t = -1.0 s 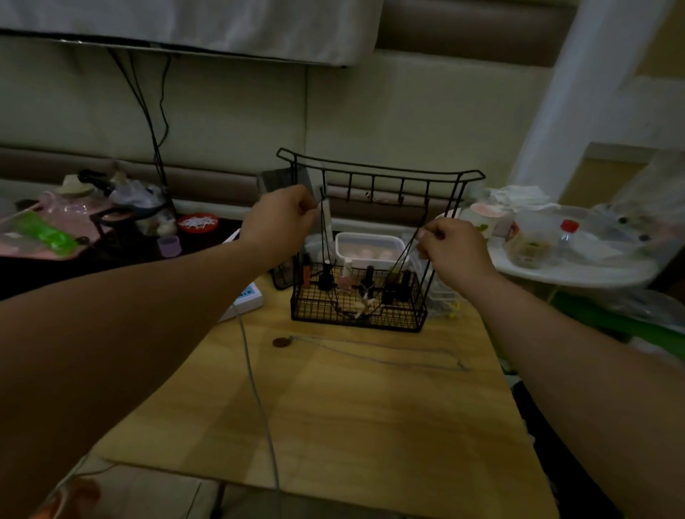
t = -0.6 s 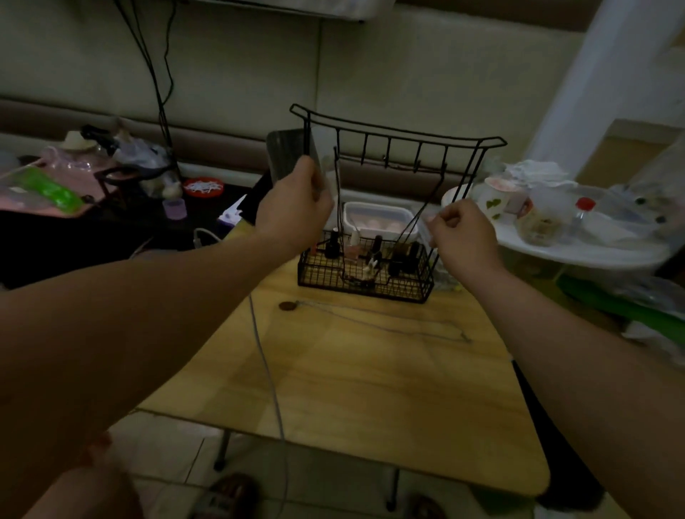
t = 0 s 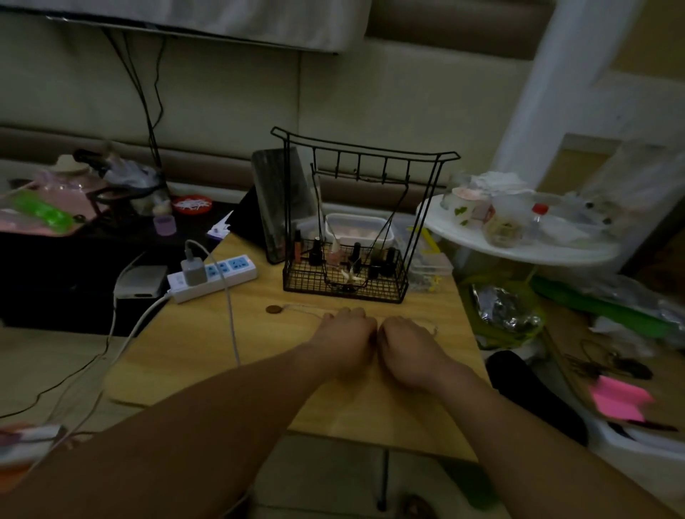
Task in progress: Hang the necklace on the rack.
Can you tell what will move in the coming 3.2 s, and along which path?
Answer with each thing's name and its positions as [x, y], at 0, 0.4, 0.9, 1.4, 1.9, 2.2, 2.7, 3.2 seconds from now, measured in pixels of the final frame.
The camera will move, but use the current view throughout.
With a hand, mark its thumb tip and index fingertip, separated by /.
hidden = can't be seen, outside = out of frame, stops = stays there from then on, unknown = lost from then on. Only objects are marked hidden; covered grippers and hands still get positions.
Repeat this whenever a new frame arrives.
thin light necklace with red-brown oval pendant: [337, 316] [337, 309] [353, 328] [357, 249] [352, 251] [342, 257] [344, 268] [343, 268]
left hand: [372, 340]/[371, 334] [344, 261]/[337, 264] [375, 250]/[367, 269] [308, 172]/[314, 197] [302, 144]/[305, 151] [295, 150]/[296, 156] [300, 182]/[298, 189] [309, 195]/[309, 197]
right hand: [380, 335]/[383, 340] [389, 308]/[391, 316] [366, 222]/[368, 234] [423, 186]/[423, 203] [428, 162]/[424, 174] [424, 170]/[420, 179] [414, 197]/[409, 210] [404, 208]/[403, 211]

